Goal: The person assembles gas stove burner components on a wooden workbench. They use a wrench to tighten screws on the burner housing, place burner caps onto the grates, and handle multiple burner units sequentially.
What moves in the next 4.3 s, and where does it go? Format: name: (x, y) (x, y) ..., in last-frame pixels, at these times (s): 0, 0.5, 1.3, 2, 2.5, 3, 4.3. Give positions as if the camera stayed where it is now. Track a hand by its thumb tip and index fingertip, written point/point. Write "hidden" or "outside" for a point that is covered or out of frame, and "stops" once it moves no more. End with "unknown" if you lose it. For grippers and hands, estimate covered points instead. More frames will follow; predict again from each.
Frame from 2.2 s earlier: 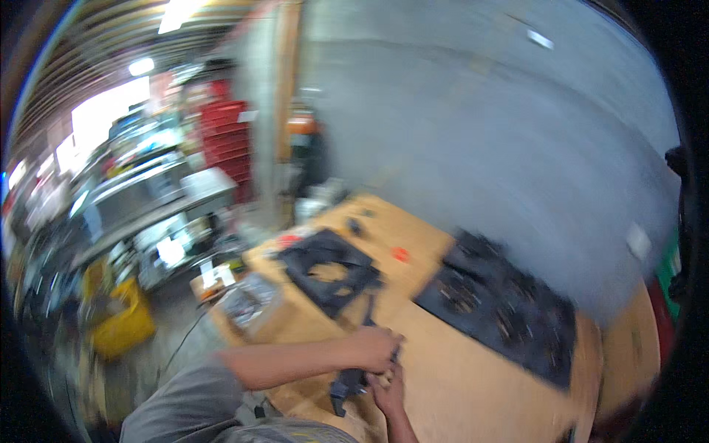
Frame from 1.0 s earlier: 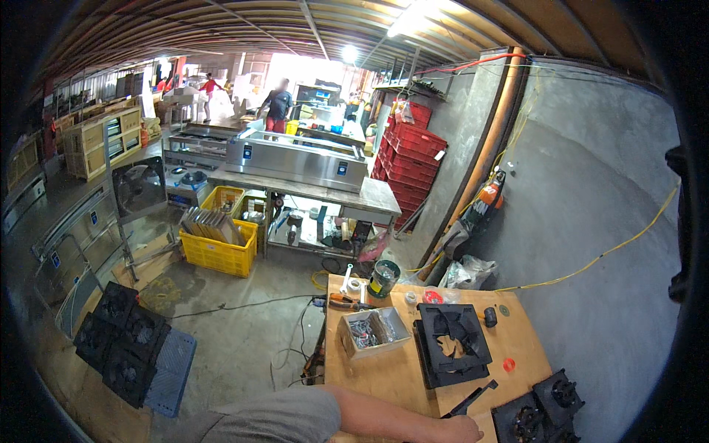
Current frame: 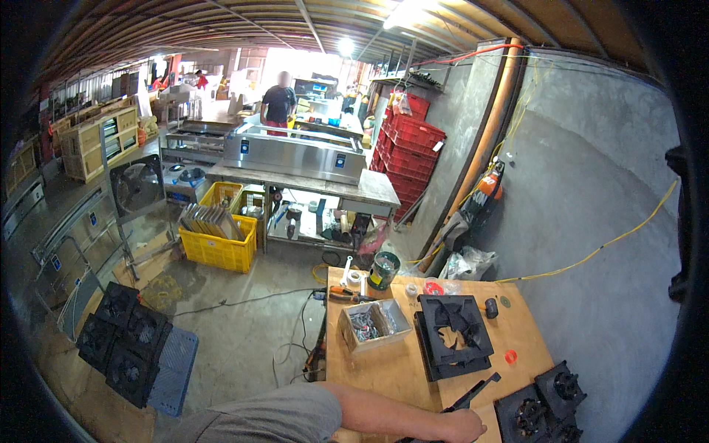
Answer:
black square grate with burner attached: (463, 405) (411, 407) (394, 410) (398, 381) stops
large silver wrench: (347, 271) (347, 271) (347, 271) (338, 252) (352, 222) (315, 240) (332, 187)
left hand: outside/(468, 435) (433, 416)/(448, 400) (384, 407)/(400, 396) (340, 239)/(342, 246) (355, 203)/(359, 213) (325, 228)/(326, 238) (336, 180)/(339, 182)
right hand: outside/(453, 439) outside outside (402, 437)/outside (412, 353)/(421, 359) (364, 307)/(368, 311) (343, 249)/(355, 247)

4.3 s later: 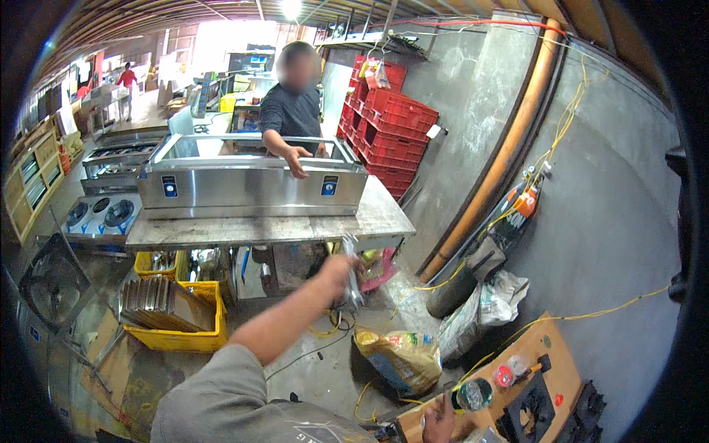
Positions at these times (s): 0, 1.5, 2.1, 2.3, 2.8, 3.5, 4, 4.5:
black square grate with burner attached: outside outside outside outside outside hidden (598, 425) (593, 427)
left hand: (356, 259)/(361, 260) (333, 401)/(334, 399) outside outside outside unknown
right hand: (426, 409)/(437, 397) outside outside outside unknown

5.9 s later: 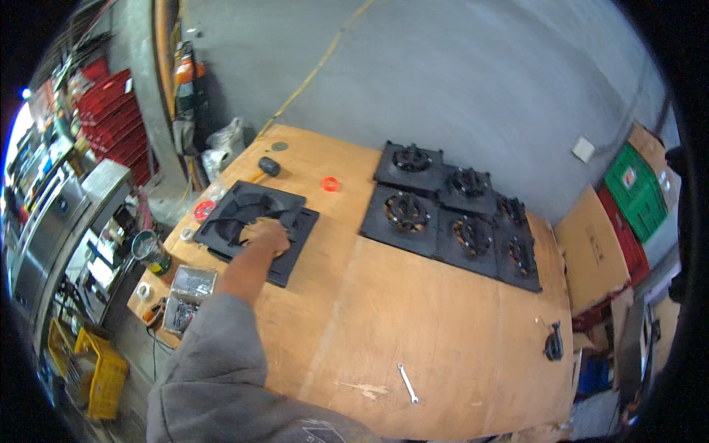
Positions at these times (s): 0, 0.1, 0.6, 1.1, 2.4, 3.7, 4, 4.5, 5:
black square stove grate: (250, 223) (249, 215) (250, 253) (257, 317) (348, 354) (315, 353) (287, 352) (242, 354) (242, 350)
round black gas burner: (553, 344) (553, 344) (553, 344) (553, 344) (396, 361) (364, 350) (320, 346) (289, 343) (316, 328)
left hand: (282, 240)/(269, 224) (283, 228)/(272, 224) (177, 204)/(178, 203) (183, 353)/(180, 336) (352, 375)/(339, 341) (383, 385)/(343, 331) (362, 379)/(321, 328) (324, 376)/(280, 330) (309, 384)/(271, 334)
right hand: outside outside (507, 417)/(510, 414) (553, 338)/(554, 339) (403, 341)/(392, 345) (398, 327)/(383, 336) (354, 323)/(347, 335) (331, 331)/(330, 338) (340, 318)/(330, 322)

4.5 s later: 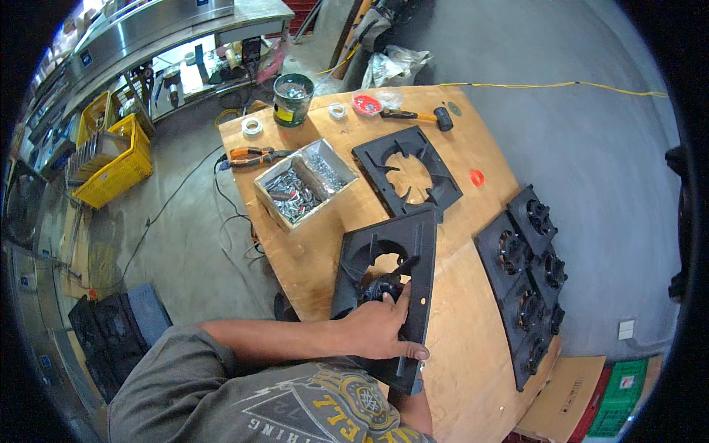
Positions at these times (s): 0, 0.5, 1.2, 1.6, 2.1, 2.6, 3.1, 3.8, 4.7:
black square stove grate: (384, 293) (383, 290) (399, 294) (405, 292) (400, 301) (406, 305) (400, 314) (401, 299) (404, 307)
round black gas burner: (383, 292) (407, 295) (410, 306) (403, 290) (395, 306) stops
left hand: (424, 355)/(399, 281) (405, 354)/(393, 280) (421, 347)/(404, 284) (428, 346)/(427, 285) (415, 338)/(432, 311) (387, 259)/(376, 241) (382, 273)/(375, 260) (380, 258)/(371, 246) (378, 286)/(380, 270)
right hand: (406, 303)/(398, 306) (418, 296)/(406, 291) (437, 312)/(420, 308) (453, 337)/(436, 319) (408, 357)/(419, 346) (457, 334)/(452, 332) (448, 344)/(448, 338) (448, 326)/(449, 320) (431, 335)/(435, 328)

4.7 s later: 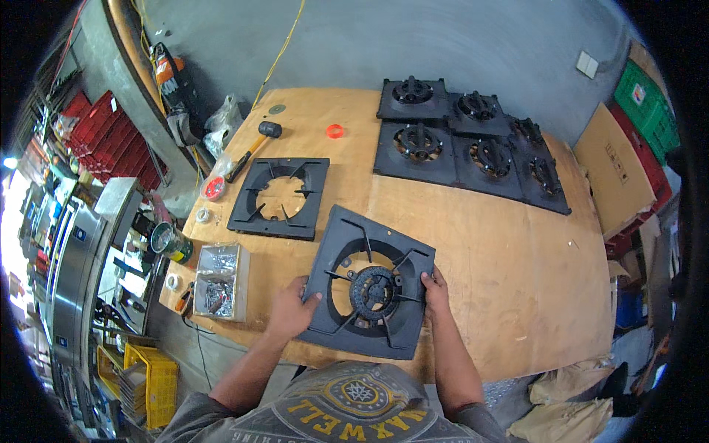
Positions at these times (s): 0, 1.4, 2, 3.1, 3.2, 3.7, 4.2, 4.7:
black square stove grate: (367, 282) (366, 284) (380, 272) (375, 272) (374, 270) (376, 275) (380, 286) (374, 289)
left hand: (316, 296)/(309, 282) (322, 256)/(326, 255) (370, 210)/(361, 214) (346, 216)/(340, 218) (341, 214)/(335, 217) (388, 202)/(386, 196) (424, 251)/(422, 245) (409, 244)/(409, 224)
right hand: (422, 273)/(425, 262) (429, 275)/(435, 261) (432, 312)/(437, 299) (440, 302)/(438, 289) (440, 298)/(437, 285) (486, 318)/(438, 311) (418, 341)/(396, 340) (408, 341)/(390, 350)

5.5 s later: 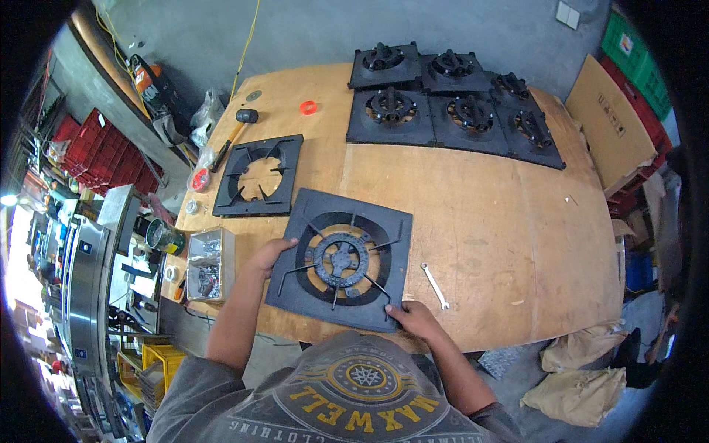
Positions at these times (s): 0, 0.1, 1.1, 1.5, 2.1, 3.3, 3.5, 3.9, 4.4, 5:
black square stove grate: (341, 258) (336, 262) (324, 270) (322, 270) (320, 270) (322, 268) (321, 268) (326, 269) (317, 272) (317, 272)
two-compartment box of screws: (209, 265) (209, 265) (209, 265) (209, 265) (209, 265) (209, 265) (209, 265) (209, 265) (212, 265) (228, 255)
left hand: (295, 241)/(304, 246) (288, 248)/(298, 252) (274, 278)/(283, 278) (271, 279)/(284, 276) (272, 278)/(287, 275) (282, 272)/(294, 272) (293, 266)/(304, 266) (296, 262)/(304, 265) (197, 271)/(196, 271) (240, 271)/(240, 272)
right hand: (385, 309)/(399, 319) (385, 304)/(400, 312) (387, 280)/(394, 282) (386, 284)/(394, 284) (386, 284)/(398, 284) (390, 285)/(402, 266) (394, 284)/(403, 262) (399, 273)/(406, 258) (420, 261)/(422, 246) (381, 244)/(385, 228)

